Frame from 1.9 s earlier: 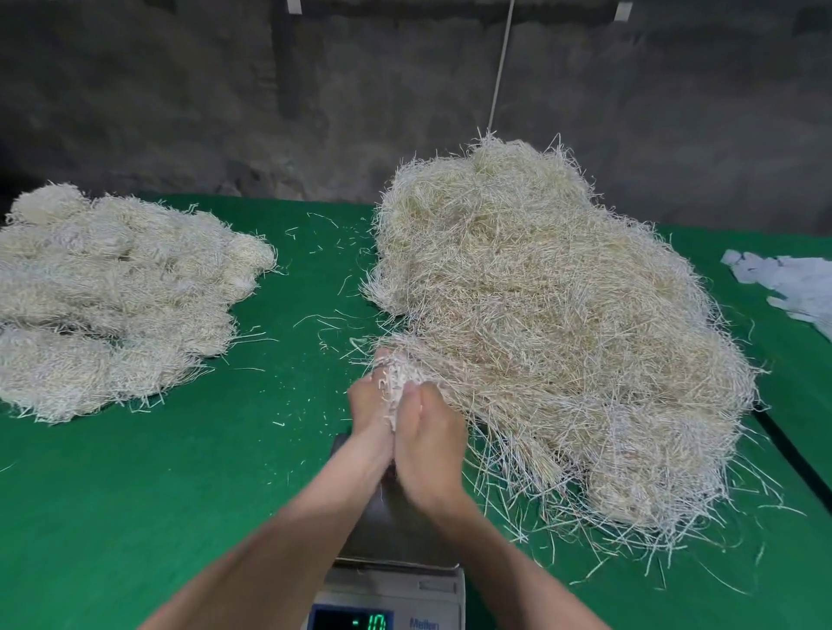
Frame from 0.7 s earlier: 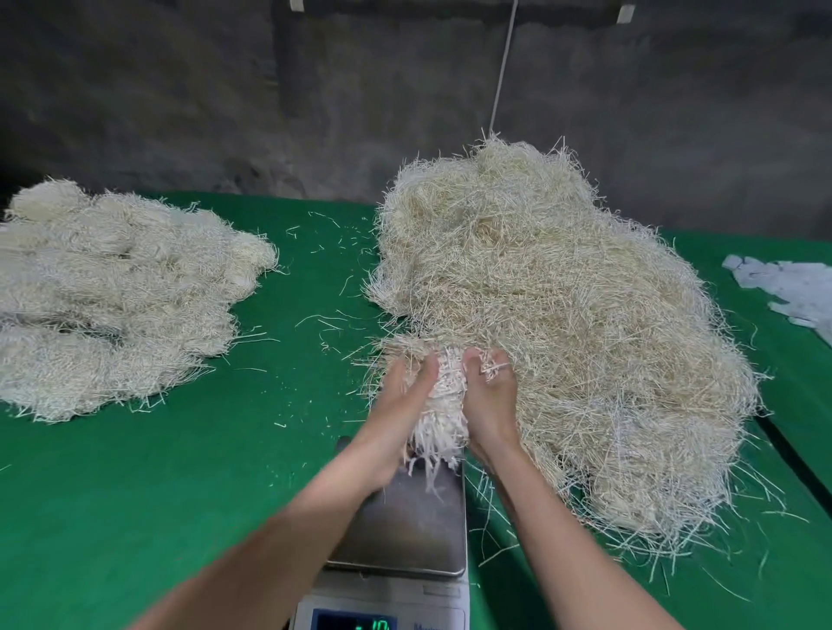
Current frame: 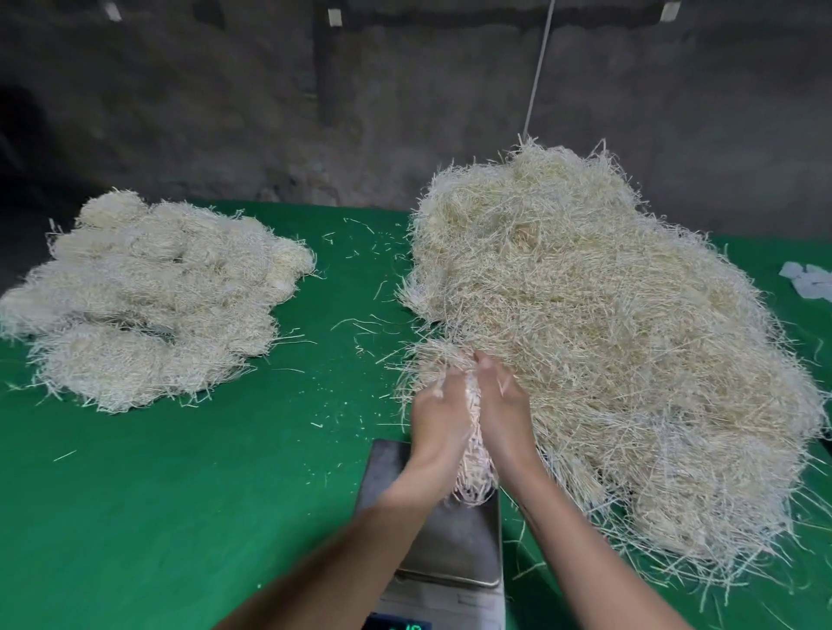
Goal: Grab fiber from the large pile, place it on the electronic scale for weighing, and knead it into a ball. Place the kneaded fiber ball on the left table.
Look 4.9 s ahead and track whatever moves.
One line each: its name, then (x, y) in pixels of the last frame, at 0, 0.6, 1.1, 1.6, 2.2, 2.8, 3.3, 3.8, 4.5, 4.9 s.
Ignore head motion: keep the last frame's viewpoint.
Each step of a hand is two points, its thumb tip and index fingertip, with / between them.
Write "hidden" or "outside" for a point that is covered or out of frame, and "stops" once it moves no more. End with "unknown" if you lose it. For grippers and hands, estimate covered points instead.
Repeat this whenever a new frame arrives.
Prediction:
pale straw fiber ball: (471, 435) (446, 394) (367, 358) hidden hidden hidden hidden hidden hidden hidden
pale straw fiber ball: hidden hidden hidden hidden hidden hidden (571, 365) (614, 287) (602, 349) (610, 326)
left hand: (452, 365)/(465, 381) (457, 381)/(449, 424) (368, 382)/(356, 348) unknown
right hand: (480, 356)/(465, 349) (478, 366)/(469, 387) (408, 340)/(396, 354) unknown

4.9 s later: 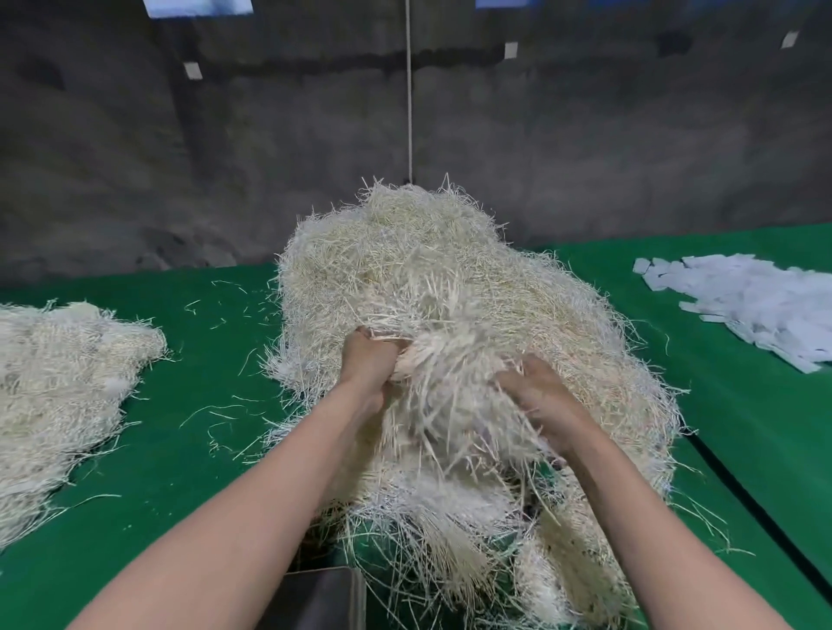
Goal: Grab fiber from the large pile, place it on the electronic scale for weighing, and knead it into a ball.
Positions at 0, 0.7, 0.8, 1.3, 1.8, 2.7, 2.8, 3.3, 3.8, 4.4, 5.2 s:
pale straw fiber ball: (449, 383) (437, 385) (442, 382) (426, 371) (408, 337) (354, 268) (370, 285) (422, 353) (330, 338) (205, 361) (237, 580)
left hand: (406, 349)/(393, 336) (424, 361)/(410, 364) (431, 370)/(428, 372) (450, 373)/(407, 328) (426, 348)/(378, 295) (382, 280)/(334, 208) (401, 300)/(344, 224) (392, 403)/(405, 301) (335, 347)/(327, 302) (152, 386)/(222, 321) (148, 558)/(173, 472)
right hand: (481, 375)/(503, 348) (450, 416)/(463, 366) (449, 397)/(453, 371) (416, 355)/(448, 347) (446, 444)/(444, 435) (431, 457)/(438, 424) (408, 400)/(421, 343) (444, 363)/(437, 365) (424, 395)/(423, 400) (286, 470)/(310, 473) (269, 561)/(338, 485)

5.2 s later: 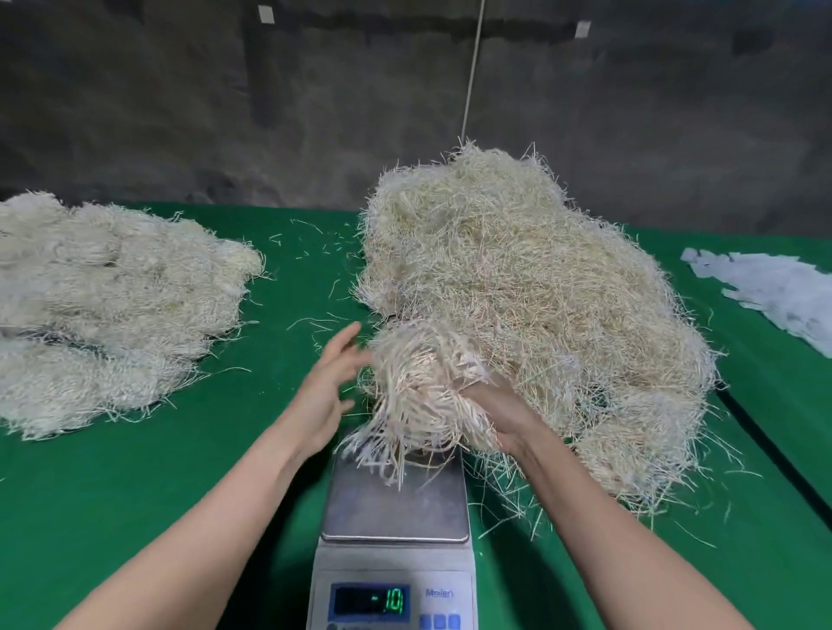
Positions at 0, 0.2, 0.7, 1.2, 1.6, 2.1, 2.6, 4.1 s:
pale straw fiber ball: (419, 396) (407, 429) (412, 446) (413, 458) (398, 465) (399, 464) (399, 464) (404, 472)
left hand: (386, 359)/(373, 323) (414, 396)/(383, 382) (396, 440)/(392, 426) (398, 442)/(377, 416) (378, 436)/(377, 406) (348, 389)/(353, 376) (344, 364)/(356, 357) (381, 429)/(367, 457)
right hand: (439, 389)/(465, 362) (398, 428)/(421, 374) (452, 455)/(454, 402) (426, 440)/(447, 408) (422, 448)/(446, 420) (452, 436)/(453, 392) (458, 394)/(451, 368) (412, 498)/(408, 416)

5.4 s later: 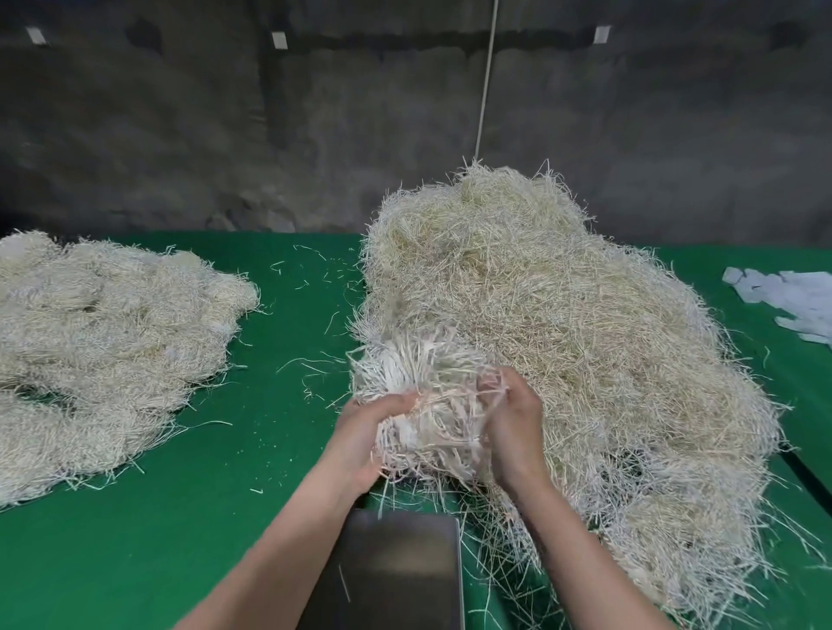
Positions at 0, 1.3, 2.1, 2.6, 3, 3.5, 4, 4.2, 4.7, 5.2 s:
pale straw fiber ball: (422, 409) (395, 367) (427, 373) (385, 314) (376, 292) (373, 383) (389, 464) (370, 541) (380, 590) (365, 599)
left hand: (422, 399)/(394, 383) (410, 352)/(395, 347) (429, 365)/(407, 343) (383, 305)/(385, 300) (387, 281)/(321, 282) (396, 339)/(389, 322) (325, 464)/(315, 423) (371, 500)/(344, 449) (353, 555)/(351, 521) (324, 521)/(327, 496)
right hand: (478, 388)/(467, 362) (540, 353)/(552, 306) (457, 380)/(457, 356) (516, 400)/(520, 401) (497, 379)/(483, 336) (373, 366)/(376, 340) (381, 482)/(427, 416) (353, 568)/(386, 469) (399, 584)/(427, 517) (396, 593)/(423, 471)

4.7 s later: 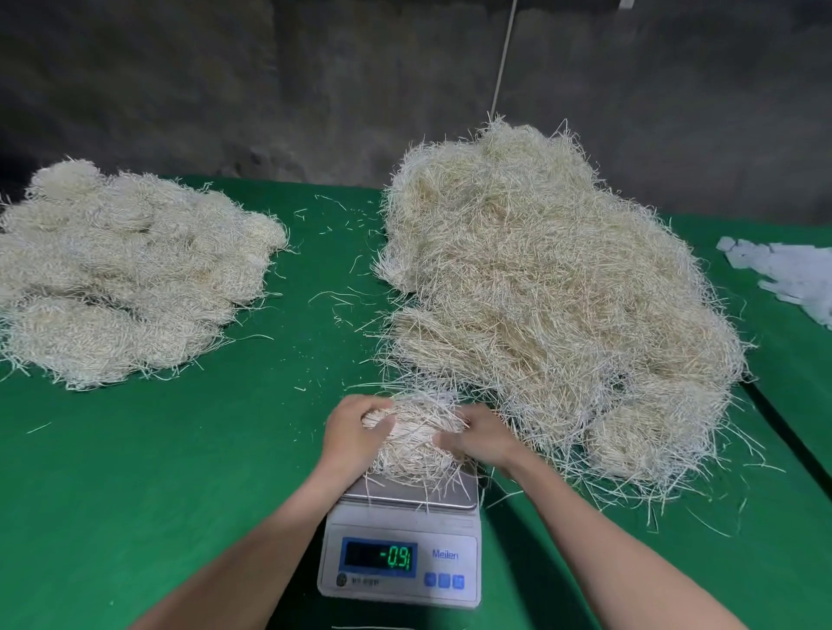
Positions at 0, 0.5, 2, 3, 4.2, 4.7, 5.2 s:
pale straw fiber ball: (416, 439) (409, 436) (409, 436) (439, 320) (448, 312) (457, 333) (463, 338)
left hand: (395, 415)/(393, 392) (379, 378)/(381, 363) (364, 372)/(346, 364) (436, 271)/(448, 285) (413, 261)/(454, 285) (429, 281)/(437, 304) (457, 267)/(438, 279)
right hand: (429, 439)/(448, 402) (436, 423)/(452, 357) (423, 426)/(449, 351) (432, 266)/(463, 228) (462, 283)/(469, 284) (464, 269)/(459, 304) (473, 263)/(462, 260)

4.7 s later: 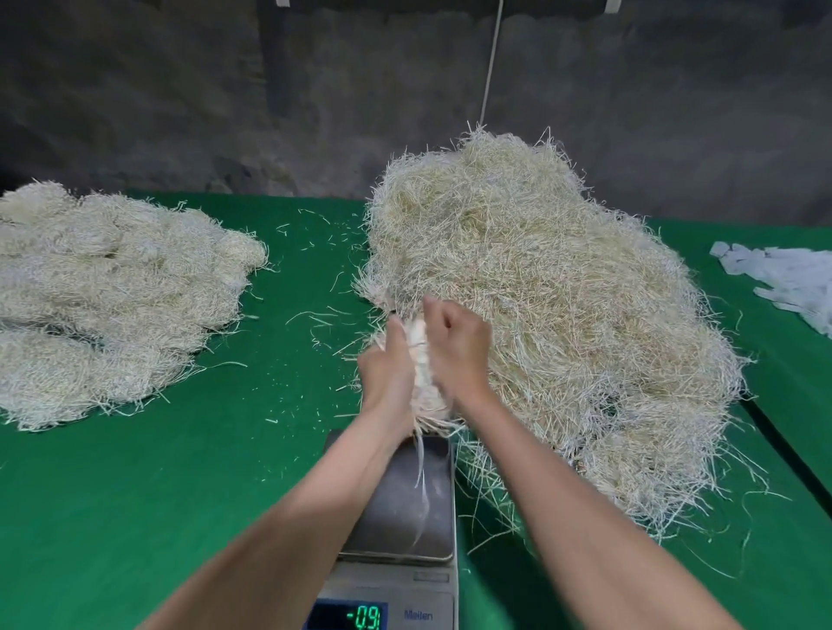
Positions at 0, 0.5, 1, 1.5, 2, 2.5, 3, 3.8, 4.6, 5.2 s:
pale straw fiber ball: (421, 370) (426, 377) (415, 343) (430, 378) (438, 396) (455, 357) (449, 386) (433, 399) (419, 379) (421, 348)
left hand: (394, 310)/(406, 334) (422, 295)/(405, 307) (394, 306)/(415, 327) (405, 331)/(411, 351) (466, 355)/(426, 304) (439, 308)/(433, 333) (416, 311)/(433, 346) (441, 335)/(453, 343) (402, 334)/(419, 358) (415, 321)/(415, 333)
right hand: (430, 297)/(424, 337) (435, 294)/(428, 287) (425, 338)/(418, 355) (455, 326)/(448, 363) (445, 303)/(432, 339) (484, 302)/(475, 306) (466, 318)/(461, 356) (438, 311)/(441, 287) (428, 349)/(419, 362) (437, 302)/(437, 301)

